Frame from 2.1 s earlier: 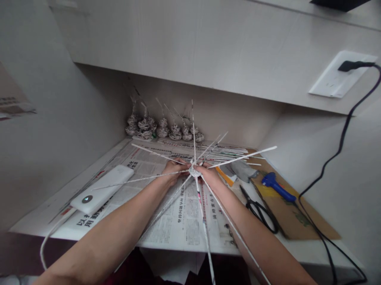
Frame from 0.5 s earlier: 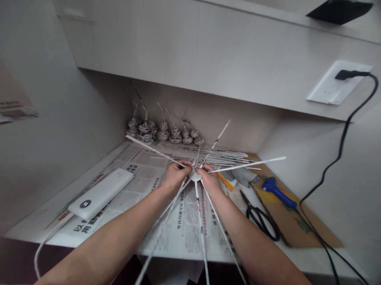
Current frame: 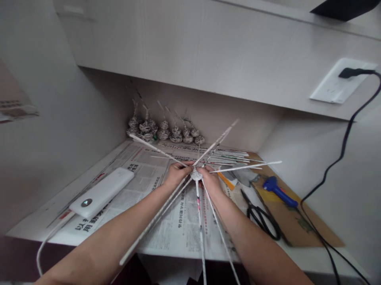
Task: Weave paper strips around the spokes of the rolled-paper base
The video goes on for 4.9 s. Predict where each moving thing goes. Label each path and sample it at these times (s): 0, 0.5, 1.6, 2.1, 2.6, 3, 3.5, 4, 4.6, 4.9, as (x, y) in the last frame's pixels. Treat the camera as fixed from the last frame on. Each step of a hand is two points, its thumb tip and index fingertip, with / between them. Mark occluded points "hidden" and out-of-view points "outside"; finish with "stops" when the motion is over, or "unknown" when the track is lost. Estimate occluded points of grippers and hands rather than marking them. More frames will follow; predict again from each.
left hand: (196, 167)/(195, 163) (195, 170)/(197, 167) (197, 168)/(195, 168) (197, 168)/(195, 167) (197, 170)/(194, 168) (197, 168)/(194, 168) (196, 167)/(192, 167) (196, 168)/(192, 168) (197, 169)/(192, 172) (197, 169)/(190, 174)

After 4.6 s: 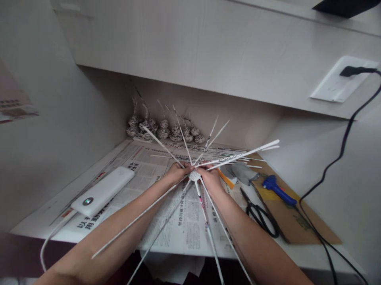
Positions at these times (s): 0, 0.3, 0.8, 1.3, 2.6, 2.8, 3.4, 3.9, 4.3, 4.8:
woven rolled-paper base with spokes: (195, 175) (194, 175) (191, 174) (189, 166) (195, 172) (194, 173) stops
left hand: (197, 168)/(192, 171) (197, 168)/(190, 173) (194, 165)/(189, 167) (190, 160)/(187, 163) (195, 166)/(189, 167) (194, 165)/(189, 167) (195, 166)/(192, 168) (195, 167)/(192, 168) (195, 167)/(193, 169) (196, 168)/(194, 166)

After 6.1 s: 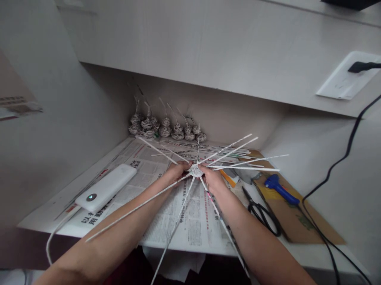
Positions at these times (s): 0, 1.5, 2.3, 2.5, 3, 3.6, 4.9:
woven rolled-paper base with spokes: (196, 170) (196, 174) (195, 174) (195, 173) (194, 174) (193, 174) (188, 161)
left hand: (195, 163)/(193, 164) (198, 167)/(193, 163) (197, 165)/(189, 166) (197, 165)/(189, 167) (195, 167)/(191, 167) (193, 166)/(188, 168) (188, 157)/(186, 159)
right hand: (197, 165)/(198, 165) (196, 166)/(197, 167) (196, 164)/(197, 166) (196, 164)/(198, 167) (195, 167)/(197, 166) (194, 166)/(195, 167) (191, 168)/(190, 161)

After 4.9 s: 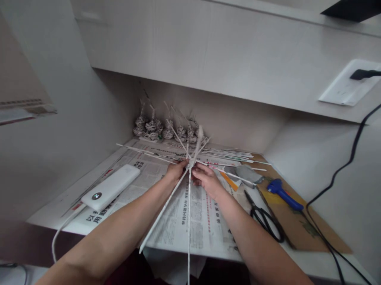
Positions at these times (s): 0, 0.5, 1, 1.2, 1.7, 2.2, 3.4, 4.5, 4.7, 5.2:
woven rolled-paper base with spokes: (191, 163) (197, 173) stops
left hand: (191, 159)/(188, 161) (198, 164)/(193, 167) (198, 166)/(195, 166) stops
right hand: (194, 170)/(193, 163) (198, 165)/(197, 168) (199, 166)/(200, 171) (199, 165)/(200, 170) (199, 165)/(201, 167) (201, 165)/(203, 167) (197, 168)/(201, 170) (198, 169)/(201, 171) (200, 167)/(204, 172) (199, 168)/(201, 168)

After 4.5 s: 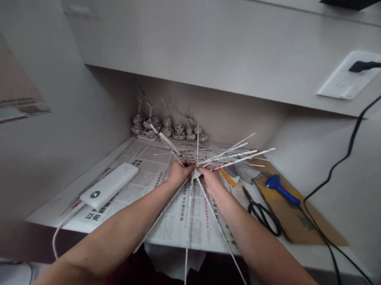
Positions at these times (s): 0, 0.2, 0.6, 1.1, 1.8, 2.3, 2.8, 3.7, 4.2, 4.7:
woven rolled-paper base with spokes: (196, 173) (197, 173) (197, 173) (199, 169) (200, 170) (195, 172) (196, 175) (193, 170) (184, 155) (194, 160)
left hand: (196, 166)/(196, 164) (197, 167)/(196, 165) (197, 165)/(194, 165) (196, 166)/(193, 162) (195, 163)/(197, 162) (198, 162)/(192, 164) (199, 166)/(194, 167) (195, 163)/(190, 164) (184, 150)/(179, 155) (190, 157)/(189, 157)
right hand: (196, 166)/(199, 168) (198, 164)/(202, 169) (198, 165)/(199, 166) (200, 161)/(203, 164) (199, 165)/(199, 165) (196, 164)/(197, 165) (196, 165)/(197, 166) (196, 162)/(194, 163) (193, 166)/(191, 162) (199, 164)/(195, 161)

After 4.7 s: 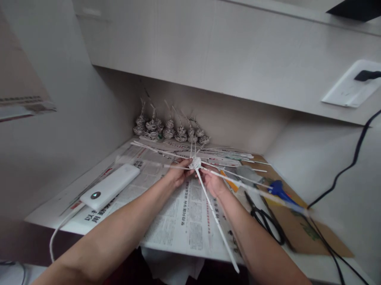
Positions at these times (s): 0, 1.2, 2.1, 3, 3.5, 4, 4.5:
woven rolled-paper base with spokes: (196, 163) (198, 175) (201, 176) (198, 179) (195, 175) stops
left hand: (192, 160)/(191, 160) (200, 166)/(196, 167) (201, 170)/(198, 171) (199, 171)/(195, 171) (196, 168)/(193, 166) stops
right hand: (201, 167)/(198, 164) (200, 164)/(202, 167) (202, 164)/(203, 169) (197, 167)/(197, 169) (197, 168)/(197, 170) (197, 168)/(196, 167) (197, 168)/(196, 166)

